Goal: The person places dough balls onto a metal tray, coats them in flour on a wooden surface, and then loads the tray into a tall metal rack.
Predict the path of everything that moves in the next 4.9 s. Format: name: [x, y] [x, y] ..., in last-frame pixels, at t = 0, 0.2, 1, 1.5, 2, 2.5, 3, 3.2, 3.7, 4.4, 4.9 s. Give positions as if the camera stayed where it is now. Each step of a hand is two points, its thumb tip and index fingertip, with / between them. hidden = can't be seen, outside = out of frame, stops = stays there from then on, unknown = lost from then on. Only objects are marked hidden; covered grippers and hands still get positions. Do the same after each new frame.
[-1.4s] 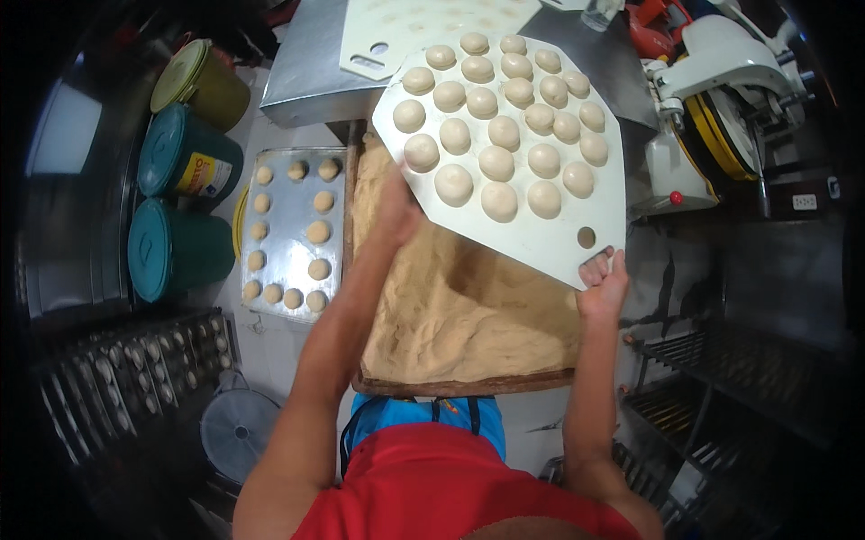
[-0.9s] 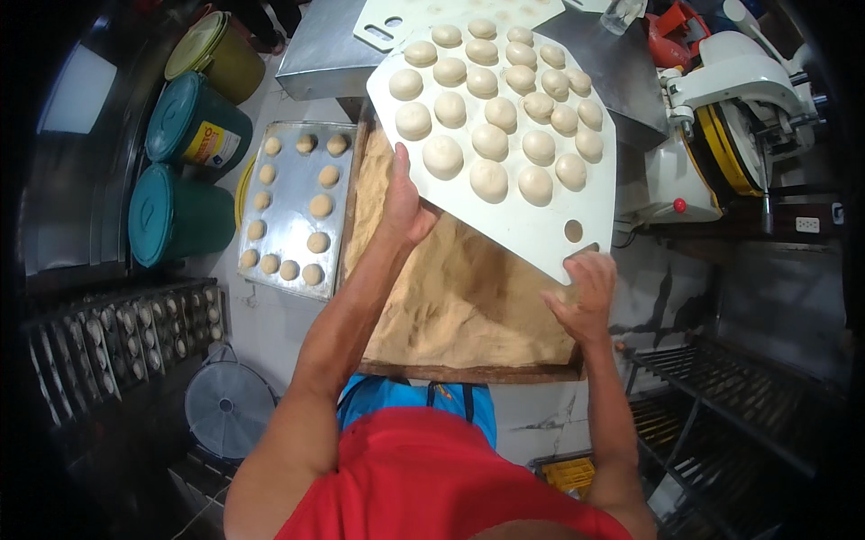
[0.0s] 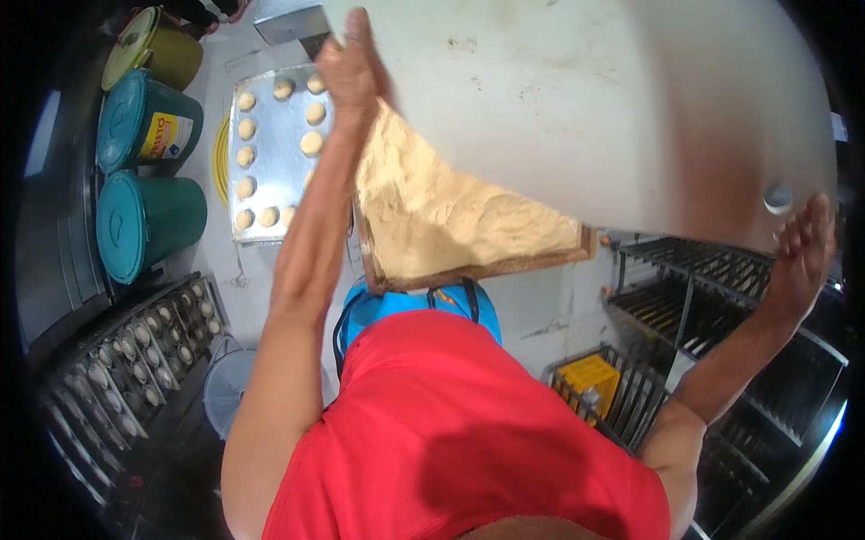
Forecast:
white plastic dough divider plate: [581, 94] [545, 117] [487, 107] [501, 94] [504, 85] [540, 88] [465, 227] [495, 229] [614, 273] [604, 281] [599, 272]
dough ball: hidden hidden hidden hidden hidden hidden [588, 203] [605, 202] [667, 207] [655, 218] [529, 169]
dough ball: hidden hidden hidden hidden hidden hidden [580, 170] [602, 182] hidden hidden [644, 221]
dough ball: hidden hidden hidden hidden hidden hidden [537, 158] [553, 165] hidden hidden [614, 218]
dough ball: hidden hidden hidden hidden hidden hidden [551, 140] [567, 156] hidden hidden [633, 197]
left hand: [350, 21]/[370, 37] [363, 60]/[358, 77] [393, 34]/[369, 41] [405, 27]/[383, 41] [408, 24]/[390, 38] [373, 8]/[387, 18] [317, 82]/[340, 101] [335, 88]/[360, 104] [637, 229]/[664, 196] [655, 217]/[664, 197] [528, 163]/[528, 160]
right hand: [821, 197]/[807, 195] [708, 243]/[700, 234] [618, 163]/[604, 171] [624, 168]/[617, 169] [622, 156]/[613, 160] [693, 151]/[684, 161] [637, 286]/[657, 301] [687, 297]/[694, 299] [716, 293]/[752, 285] [694, 301]/[730, 305] [675, 321]/[711, 302]

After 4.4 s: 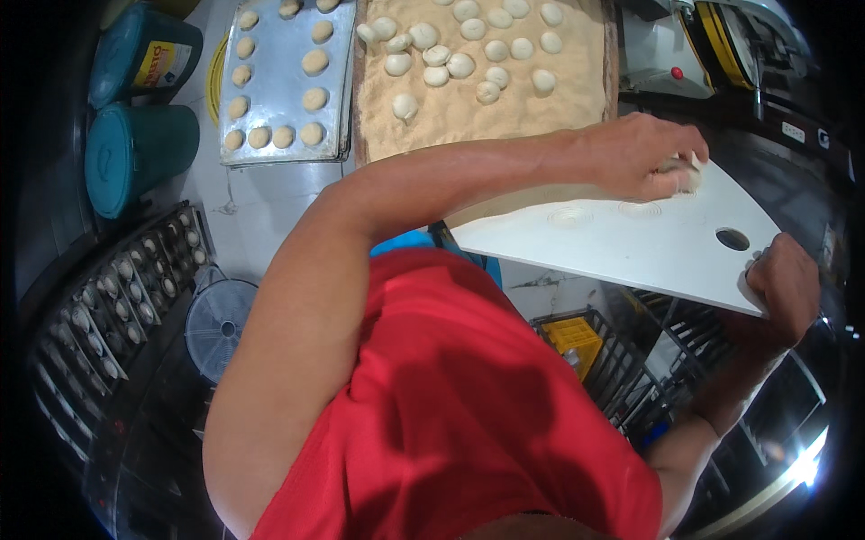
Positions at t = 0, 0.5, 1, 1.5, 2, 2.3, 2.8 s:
white plastic dough divider plate: [629, 229] [623, 219] [637, 240] [610, 244] [637, 237] [634, 238] [621, 202]
dough ball: [683, 175] [548, 104] hidden hidden hidden hidden hidden
dough ball: hidden [693, 165] [684, 174] [627, 156] [522, 139] stops
dough ball: hidden [657, 156] [624, 162] [604, 165] [537, 142] [498, 132] [498, 132]
dough ball: hidden [668, 146] [658, 150] [648, 155] [673, 164] [658, 143] [503, 80]
left hand: [684, 174]/[694, 156] [547, 97]/[547, 95] [657, 177]/[693, 161] [614, 150]/[624, 138] [517, 131]/[521, 112] [664, 153]/[662, 124] [502, 82]/[496, 70]
right hand: [721, 271]/[758, 284] [697, 289]/[738, 277] [683, 311]/[723, 293] [672, 314]/[710, 304] [680, 307]/[715, 297] [680, 307]/[713, 296] [695, 247]/[740, 247]

